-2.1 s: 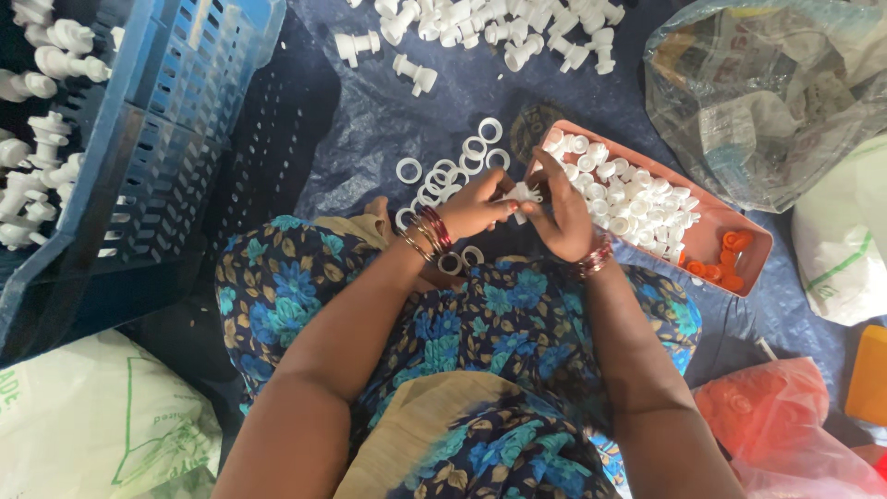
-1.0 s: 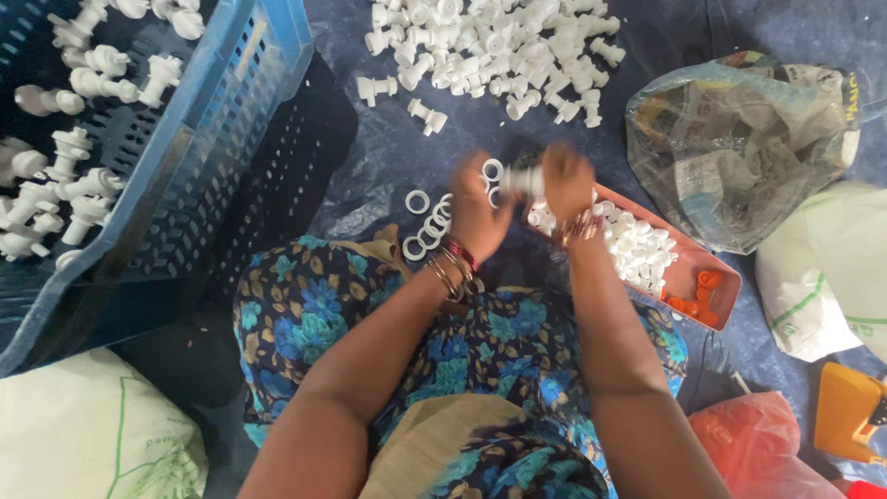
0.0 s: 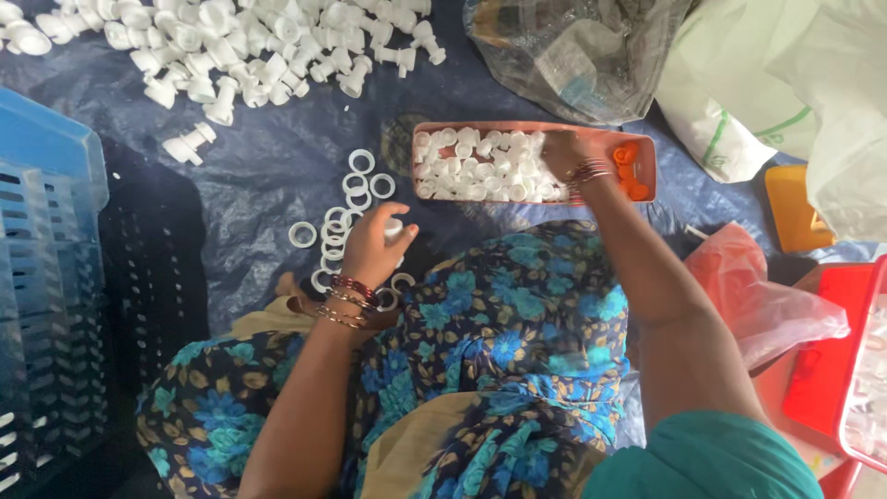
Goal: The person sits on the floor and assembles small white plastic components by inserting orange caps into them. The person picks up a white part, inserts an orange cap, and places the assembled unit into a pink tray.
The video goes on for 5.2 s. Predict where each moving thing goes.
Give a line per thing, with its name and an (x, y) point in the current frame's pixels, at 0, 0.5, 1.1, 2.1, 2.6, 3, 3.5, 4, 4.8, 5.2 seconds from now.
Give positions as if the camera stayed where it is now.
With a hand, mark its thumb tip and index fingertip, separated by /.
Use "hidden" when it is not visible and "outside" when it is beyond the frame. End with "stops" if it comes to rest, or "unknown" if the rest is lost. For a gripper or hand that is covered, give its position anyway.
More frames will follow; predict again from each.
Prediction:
white plastic tap body: (394, 233) (372, 225) (388, 214) (385, 216) (387, 219) (388, 214) (385, 212) (387, 212) (376, 210) (337, 195)
small white plastic insert: hidden hidden hidden hidden hidden (456, 164) (394, 197) (396, 199) (387, 202) (347, 181)
left hand: (412, 229)/(400, 205) (390, 216)/(375, 203) (399, 221)/(390, 196) (405, 216)/(382, 197) (405, 218)/(382, 200) (407, 217)/(386, 196) (391, 221)/(384, 197) (391, 222)/(382, 194) (394, 210)/(378, 188) (348, 189)/(342, 175)
right hand: (533, 153)/(539, 144) (579, 181)/(584, 177) (411, 200)/(411, 190) (466, 145)/(466, 138) (456, 151)/(464, 146) (436, 169)/(437, 153) (400, 207)/(408, 198) (405, 210)/(407, 199) (402, 200)/(402, 177) (379, 267)/(369, 257)

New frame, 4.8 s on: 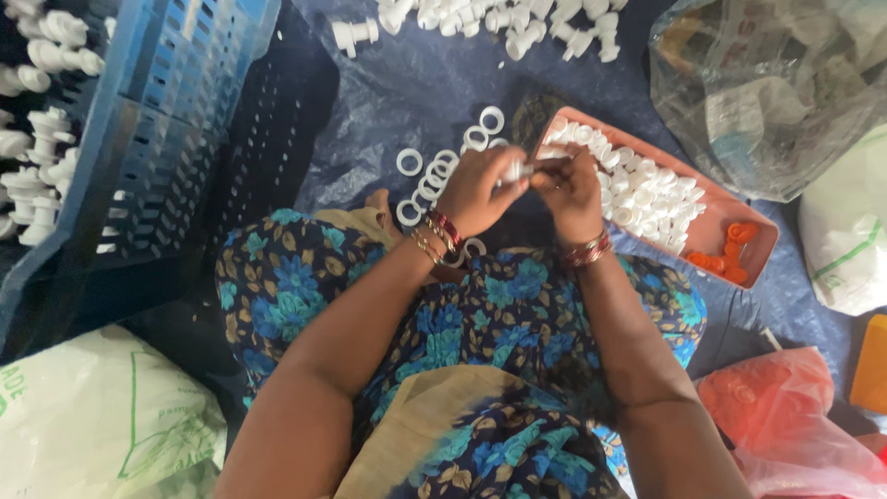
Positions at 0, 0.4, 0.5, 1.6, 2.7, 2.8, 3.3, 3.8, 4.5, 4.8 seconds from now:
white plastic tap body: (510, 173) (481, 140) (491, 143) (517, 176) (522, 181) (521, 180) (522, 185) (520, 187) (515, 117) (512, 84)
small white plastic insert: (520, 171) (494, 132) (506, 135) (544, 172) (548, 174) hidden hidden hidden hidden hidden
left hand: (522, 182)/(521, 153) (492, 139)/(492, 125) (503, 146)/(499, 127) (527, 187)/(514, 165) (528, 192)/(519, 167) (528, 193)/(519, 167) (522, 198)/(514, 172) (522, 202)/(514, 181) (514, 206)/(522, 191) (507, 170)/(475, 125)
right hand: (534, 176)/(546, 155) (464, 226)/(459, 212) (461, 225)/(458, 208) (537, 191)/(533, 153) (544, 193)/(545, 139) (544, 190)/(544, 139) (534, 184)/(533, 175) (536, 169)/(533, 169) (520, 186)/(511, 187) (537, 72)/(537, 63)

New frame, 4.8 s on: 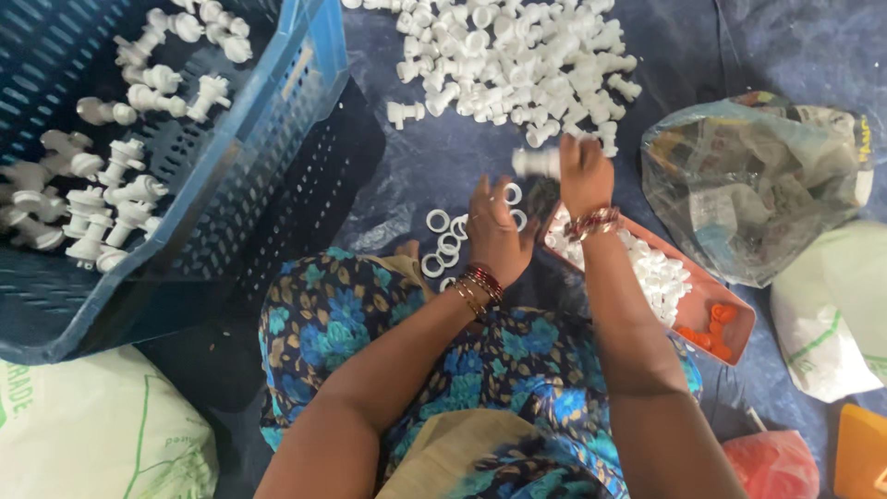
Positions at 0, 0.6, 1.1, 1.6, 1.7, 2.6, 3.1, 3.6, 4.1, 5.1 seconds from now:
white plastic tap body: (405, 112) (425, 146) (509, 230) (528, 240) (532, 239) (549, 251) (540, 232) (536, 217) (540, 227) (534, 236)
orange cap: hidden hidden hidden hidden hidden (567, 249) (548, 227) (539, 207) (546, 220) hidden
left hand: (530, 231)/(507, 191) (486, 220)/(458, 215) (535, 238)/(518, 229) (546, 249)/(538, 227) (549, 251)/(542, 227) (557, 269)/(570, 238) (554, 244)/(550, 215) (543, 220)/(542, 207) (546, 234)/(550, 216) (546, 246)/(547, 223)
right hand: (559, 155)/(558, 148) (432, 154)/(429, 130) (672, 299)/(668, 294) (700, 320)/(703, 320) (706, 310)/(713, 314) (576, 263)/(575, 258) (590, 241)/(587, 232) (588, 232)/(592, 224) (585, 225)/(587, 222) (564, 240)/(571, 228)

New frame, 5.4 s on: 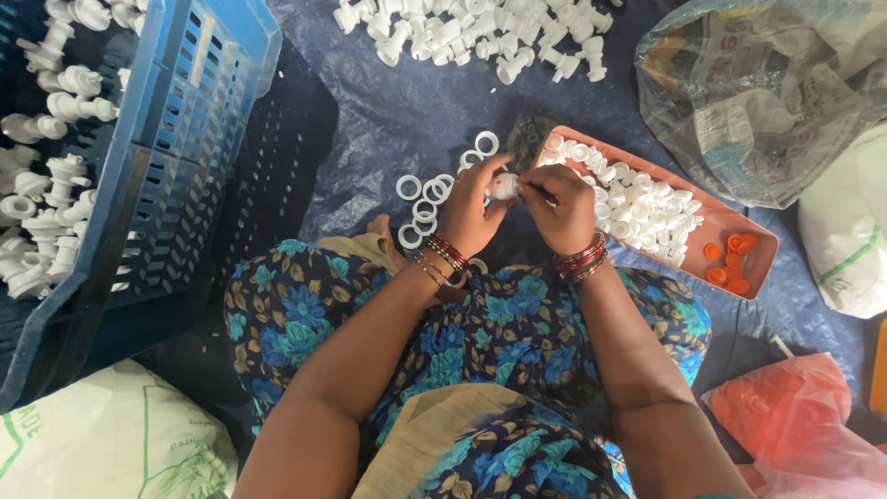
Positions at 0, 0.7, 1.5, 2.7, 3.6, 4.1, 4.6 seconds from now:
white plastic tap body: (499, 189) (473, 171) (504, 189) (505, 192) (506, 208) (519, 208) (532, 207)
small white plastic insert: (509, 184) (487, 161) (522, 185) (522, 184) hidden hidden hidden
white plastic ring: hidden hidden (529, 185) (515, 188) (515, 206) hidden hidden
left hand: (513, 201)/(509, 155) (489, 170)/(482, 152) (517, 199)/(507, 175) (514, 202)/(499, 182) (508, 216)/(500, 196) (495, 213)/(505, 196) (518, 207)/(520, 178)
right hand: (523, 186)/(523, 177) (493, 190)/(498, 163) (537, 186)/(520, 160) (523, 191)/(526, 144) (515, 181)/(522, 177) (505, 196)/(513, 182) (518, 155)/(534, 129)

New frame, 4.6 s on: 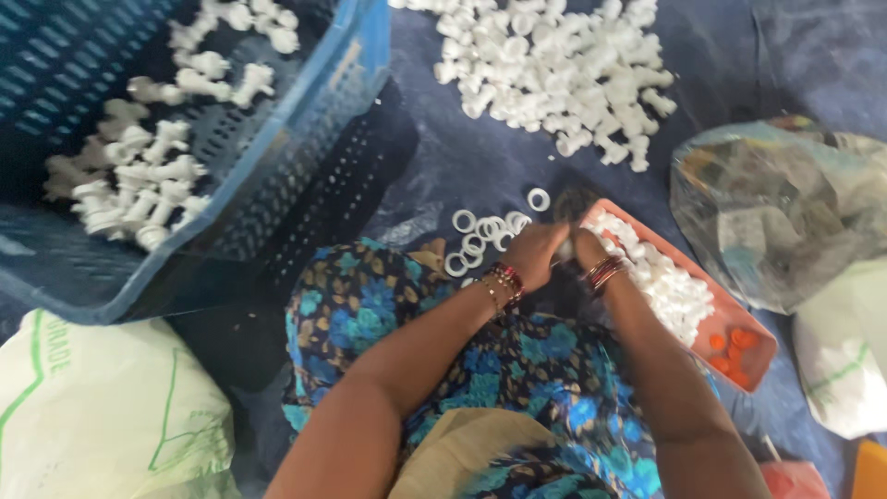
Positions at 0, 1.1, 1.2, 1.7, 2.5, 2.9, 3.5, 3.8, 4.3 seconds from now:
white plastic tap body: hidden hidden hidden hidden (536, 270) (563, 348) outside outside outside
pink rectangular tray: (672, 292) (651, 278) (652, 276) (648, 301) stops
orange cap: hidden hidden hidden (584, 134) (597, 277) (607, 378) outside outside outside
left hand: (552, 247)/(559, 221) (520, 223)/(512, 208) (522, 222)/(515, 207) (525, 223)/(518, 207) (539, 251)/(533, 247) (561, 362)/(575, 336) outside outside outside
right hand: (560, 201)/(577, 182) (685, 327)/(698, 326) (676, 326)/(692, 320) (586, 128)/(593, 118) (563, 267)/(561, 255) (603, 381)/(612, 367) outside outside outside

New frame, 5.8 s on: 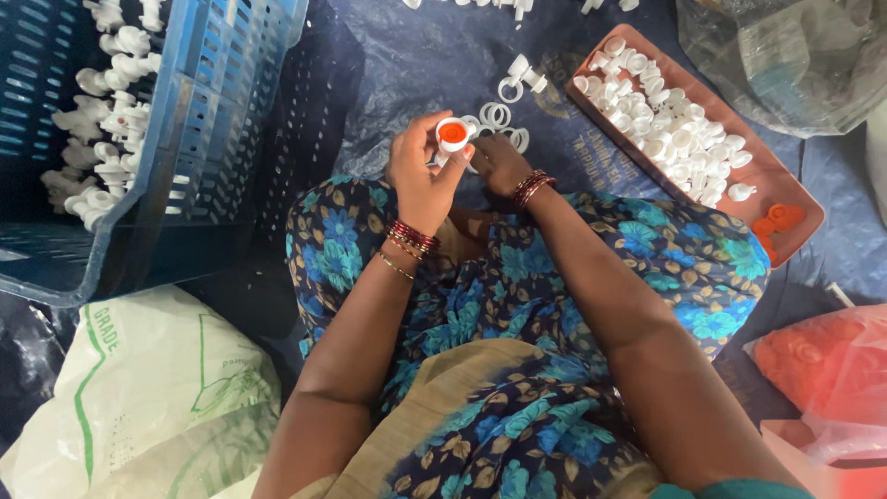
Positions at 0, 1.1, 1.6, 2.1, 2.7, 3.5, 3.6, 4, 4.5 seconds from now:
white plastic tap body: (450, 140) (495, 97) (500, 116) (501, 120) (505, 129) (497, 136) (507, 142) (516, 153) (505, 121)
pink rectangular tray: (697, 143) (700, 152) (704, 152) (664, 132) (656, 130) stops
orange cap: (452, 133) (498, 89) (504, 108) (505, 112) (510, 123) (497, 135) (507, 140) hidden hidden
small white plastic insert: hidden hidden hidden hidden hidden (533, 125) (544, 126) (524, 149) (518, 113)
left hand: (471, 148)/(447, 115) (516, 112)/(505, 77) (523, 121)/(511, 98) (523, 129)/(513, 99) (525, 141)/(513, 111) (535, 139)/(521, 136) (543, 156)/(522, 138) (527, 165)/(526, 123) (529, 132)/(523, 103)
right hand: (471, 167)/(465, 160) (707, 97)/(712, 102) (749, 133)/(751, 134) (637, 113)/(654, 100) (640, 102)/(636, 99) (546, 138)/(553, 128) (555, 133)/(559, 123) (538, 152)/(539, 140) (557, 147)/(554, 139)

